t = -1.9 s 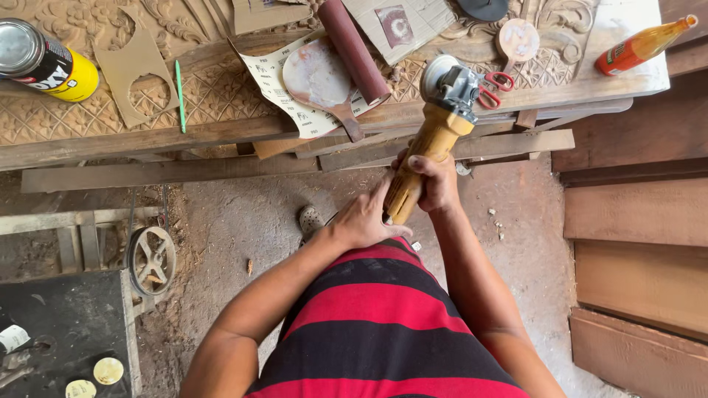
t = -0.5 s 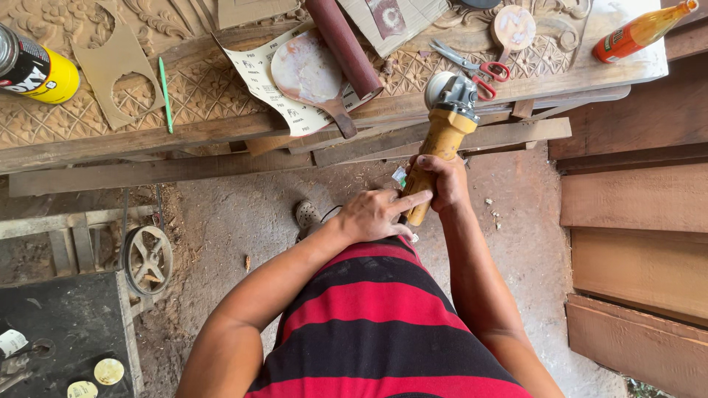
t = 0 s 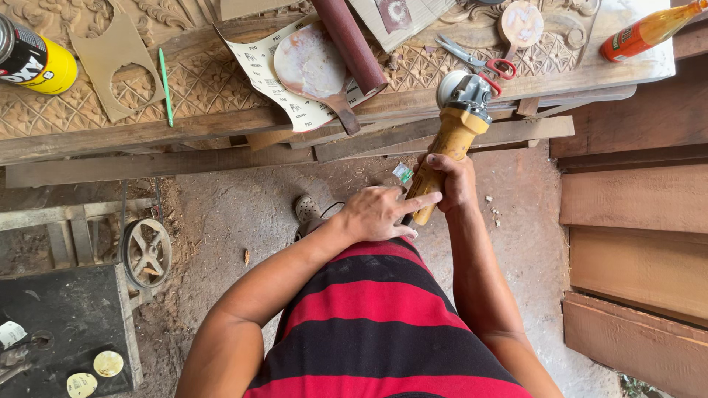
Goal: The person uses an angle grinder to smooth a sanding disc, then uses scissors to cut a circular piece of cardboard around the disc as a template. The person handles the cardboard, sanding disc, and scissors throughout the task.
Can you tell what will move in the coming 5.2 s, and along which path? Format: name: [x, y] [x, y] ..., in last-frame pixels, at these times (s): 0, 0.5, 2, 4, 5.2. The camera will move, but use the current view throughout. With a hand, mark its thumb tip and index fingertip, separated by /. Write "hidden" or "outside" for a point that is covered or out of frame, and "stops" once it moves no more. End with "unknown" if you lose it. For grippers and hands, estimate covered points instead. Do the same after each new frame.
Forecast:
yellow angle grinder: [452, 140] [459, 151] [496, 197] [550, 195] [538, 187]
small sandpaper scrap: [394, 12] [394, 12] hidden hidden [527, 141]
left hand: [415, 239]/[439, 197] [424, 241]/[452, 212] [369, 262]/[362, 243] unknown
right hand: [434, 161]/[430, 155] [441, 171]/[436, 165] [484, 218]/[482, 209] [543, 222]/[521, 194] [555, 213]/[516, 187]

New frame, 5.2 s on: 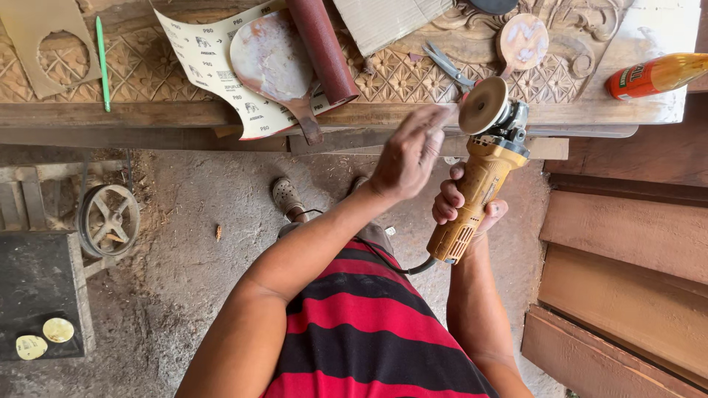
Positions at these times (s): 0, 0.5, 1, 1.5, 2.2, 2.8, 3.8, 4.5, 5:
yellow angle grinder: [483, 177] [490, 174] [462, 150] [401, 137] [459, 125] [473, 140] [445, 141] [435, 142] [408, 160]
small sandpaper scrap: [442, 115] [405, 57] [379, 54] stops
large partly rolled sandpaper sheet: [322, 50] [322, 50] [322, 50] [322, 50] [322, 50] [322, 50] [322, 50] [313, 31] [303, 50]
large round wooden paddle: [273, 62] [273, 62] [273, 62] [273, 62] [273, 62] [273, 62] [273, 62] [260, 57] [253, 52]
left hand: [438, 132]/[448, 109] [409, 81]/[421, 50] [438, 215]/[420, 187] [383, 201]/[362, 162] [420, 197]/[423, 157] [426, 204]/[438, 161] [400, 217]/[427, 208] [356, 51]/[323, 56] [326, 74]/[326, 74]
right hand: [495, 209]/[460, 174] [499, 205]/[468, 169] [449, 184]/[432, 143] [389, 166]/[378, 131] [437, 164]/[429, 119] [442, 167]/[442, 129] [426, 164]/[425, 141] [424, 173]/[422, 157] [395, 191]/[410, 160]

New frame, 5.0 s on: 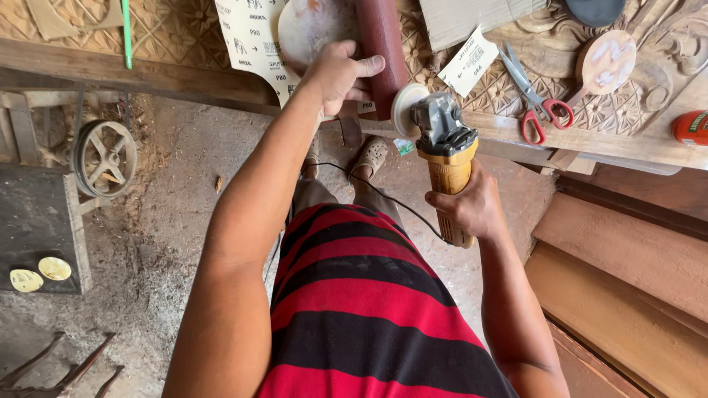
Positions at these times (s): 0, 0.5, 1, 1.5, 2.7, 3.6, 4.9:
yellow angle grinder: [449, 166] [451, 170] [447, 167] [444, 178] [444, 188] [436, 191] [432, 203]
large partly rolled sandpaper sheet: [381, 46] [379, 57] [374, 66] [371, 70] [371, 75] [368, 76] [367, 86]
large round wooden paddle: [317, 31] [315, 42] [313, 51] [309, 55] [309, 60] [308, 61] [307, 71]
left hand: [382, 57]/[378, 52] [383, 71]/[384, 65] [378, 80]/[379, 73] [374, 80]/[377, 74] [378, 83]/[379, 79] [374, 84]/[375, 80] [373, 91]/[374, 89]
right hand: [431, 196]/[450, 165] [434, 198]/[454, 164] [428, 198]/[450, 164] [425, 206]/[446, 174] [428, 219]/[447, 185] [421, 220]/[441, 185] [418, 231]/[439, 197]

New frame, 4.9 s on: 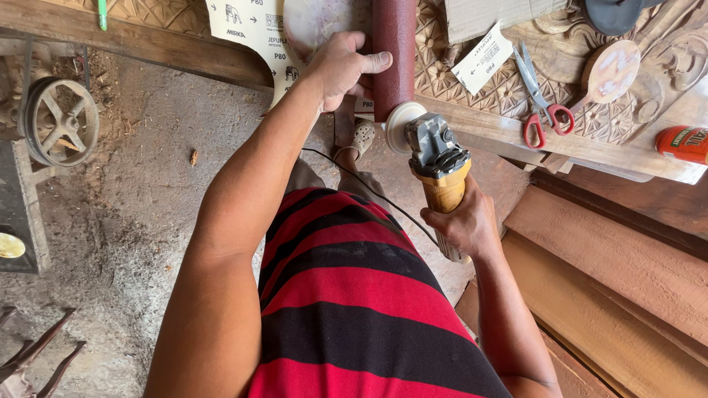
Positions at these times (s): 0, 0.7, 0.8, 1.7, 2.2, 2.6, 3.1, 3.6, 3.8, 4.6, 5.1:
yellow angle grinder: [440, 184] [437, 187] [437, 188] [439, 184] [484, 191] [498, 184] [453, 175] [432, 178] [432, 180] [425, 187] [424, 188]
large partly rolled sandpaper sheet: [394, 44] [391, 46] [392, 46] [391, 48] [398, 44] [404, 34] [390, 30] [388, 35] stops
left hand: [389, 54]/[388, 52] [387, 57]/[386, 57] [387, 57]/[386, 57] [386, 57]/[387, 56] [397, 57]/[387, 55] [425, 50]/[390, 39] [404, 42]/[383, 39] [400, 47]/[380, 49] stops
right hand: [424, 212]/[447, 177] [421, 215]/[444, 180] [420, 216]/[444, 180] [420, 214]/[444, 182] [465, 221]/[459, 189] [492, 218]/[471, 181] [433, 206]/[449, 179] [415, 210]/[441, 182] [415, 209]/[444, 182] [409, 216]/[438, 192] [408, 216]/[437, 187]

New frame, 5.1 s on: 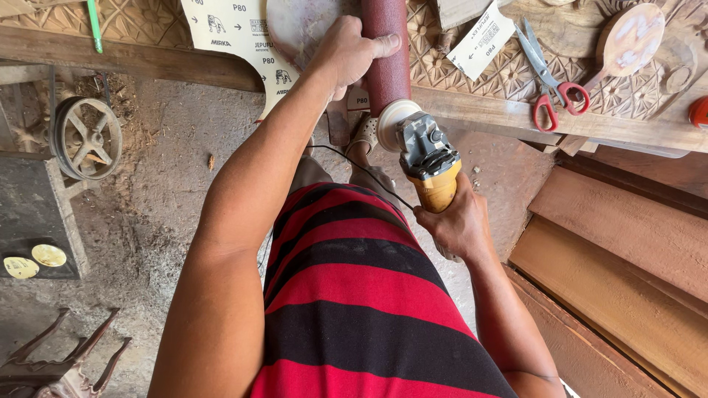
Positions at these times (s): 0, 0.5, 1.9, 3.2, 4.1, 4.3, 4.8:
yellow angle grinder: [433, 180] [432, 182] [458, 178] [439, 174] [493, 170] [481, 165] [474, 159]
large partly rolled sandpaper sheet: [385, 30] [386, 30] [383, 30] [373, 33] [406, 40] [403, 38] [406, 31]
large round wooden paddle: [308, 20] [309, 20] [304, 18] [295, 18] [318, 34] [317, 30] [321, 25]
left hand: [398, 41]/[384, 41] [398, 40]/[384, 41] [391, 37]/[380, 31] [374, 40]/[374, 32] [415, 20]/[408, 11] [413, 17]/[408, 7] [414, 9]/[411, 2]
right hand: [417, 210]/[446, 178] [416, 211]/[445, 185] [435, 208]/[460, 180] [423, 206]/[446, 170] [495, 197]/[469, 168] [476, 192]/[462, 162] [464, 186]/[460, 152]

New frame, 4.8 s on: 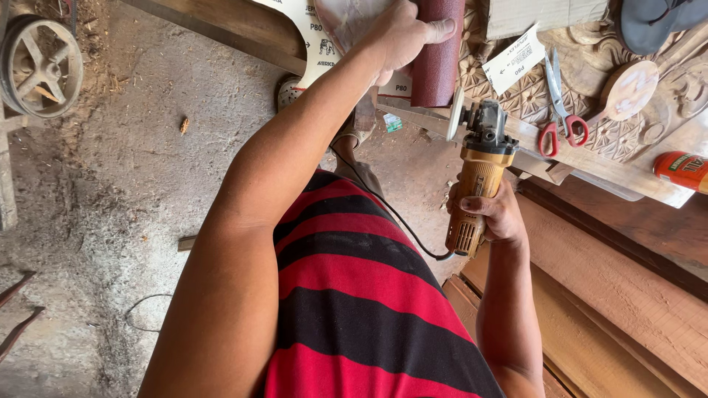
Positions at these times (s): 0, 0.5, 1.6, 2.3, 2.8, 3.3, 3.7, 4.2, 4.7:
yellow angle grinder: [478, 180] [478, 179] [483, 174] stops
large partly rolled sandpaper sheet: [438, 46] [446, 34] outside outside outside stops
large round wooden paddle: [356, 19] [367, 4] outside outside outside stops
left hand: [453, 27]/[447, 20] [457, 18]/[444, 16] [463, 13]/[450, 18] [465, 8]/[450, 16] [466, 5]/[450, 9] [467, 3]/[457, 11] [468, 1]/[458, 10] outside/[450, 4] outside/[454, 5]
right hand: [465, 204]/[464, 171] [473, 202]/[460, 171] [476, 198]/[465, 168] stops

